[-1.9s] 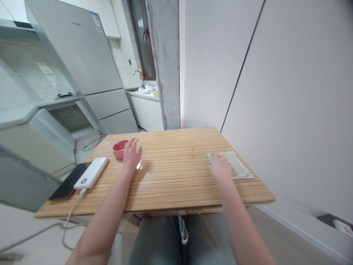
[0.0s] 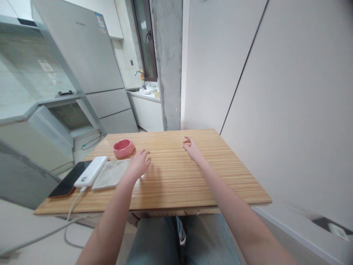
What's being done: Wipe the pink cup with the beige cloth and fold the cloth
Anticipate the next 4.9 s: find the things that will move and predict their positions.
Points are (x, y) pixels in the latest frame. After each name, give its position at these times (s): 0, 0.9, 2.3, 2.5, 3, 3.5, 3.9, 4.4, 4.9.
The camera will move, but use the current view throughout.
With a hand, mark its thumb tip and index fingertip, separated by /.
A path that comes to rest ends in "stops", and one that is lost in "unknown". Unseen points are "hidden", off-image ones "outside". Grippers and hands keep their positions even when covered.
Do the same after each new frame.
pink cup: (124, 149) (124, 149) (124, 149) (122, 149) (159, 143) (177, 146) (177, 151) stops
beige cloth: (113, 174) (113, 174) (113, 174) (113, 174) (113, 174) (113, 174) (114, 174) (153, 173) (176, 150)
left hand: (149, 158)/(151, 154) (180, 151)/(183, 150) (150, 141)/(147, 135) (137, 143)/(129, 140) (165, 148)/(163, 150) (184, 156)/(183, 154) (123, 161)/(126, 156) (151, 168)/(143, 157) (179, 141)/(179, 137)
right hand: (184, 145)/(184, 138) (180, 148)/(177, 150) (180, 148)/(178, 151) (180, 148)/(178, 151) (186, 141)/(181, 143) (181, 147)/(179, 142) stops

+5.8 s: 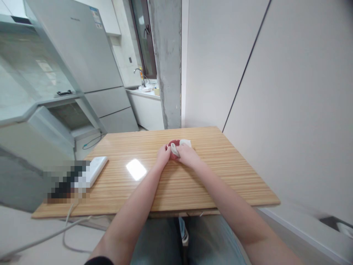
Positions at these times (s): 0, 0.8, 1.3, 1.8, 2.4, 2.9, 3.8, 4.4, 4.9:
pink cup: (174, 146) (168, 141) (168, 141) (168, 140) (165, 142) (168, 142) stops
left hand: (171, 146)/(173, 145) (169, 145)/(162, 137) (170, 143)/(163, 137) (171, 142)/(165, 139) (167, 141)/(160, 137) (168, 143)/(161, 136) (170, 143)/(160, 137) (168, 144)/(160, 136) (169, 143)/(164, 141)
right hand: (176, 158)/(176, 153) (173, 151)/(172, 149) (174, 152)/(171, 150) (175, 151)/(172, 149) (171, 153)/(169, 152) (172, 153)/(170, 152) stops

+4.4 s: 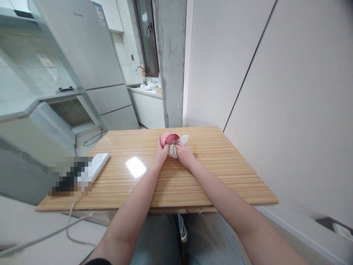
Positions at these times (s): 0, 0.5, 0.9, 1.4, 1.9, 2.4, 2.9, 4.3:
left hand: (170, 143)/(162, 135) (170, 142)/(165, 140) (165, 141)/(164, 143) (171, 143)/(160, 136) (173, 143)/(167, 139) (172, 142)/(167, 140) (174, 142)/(162, 137) (167, 140)/(164, 141)
right hand: (174, 152)/(173, 151) (175, 151)/(173, 151) (172, 152)/(167, 150) (173, 153)/(172, 154) (174, 153)/(172, 153) (172, 153)/(171, 153) (174, 151)/(172, 151) (180, 149)/(173, 143)

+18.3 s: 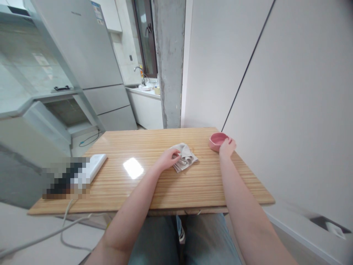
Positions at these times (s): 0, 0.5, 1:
left hand: (182, 157)/(182, 155) (182, 173)/(185, 157) (182, 164)/(182, 161)

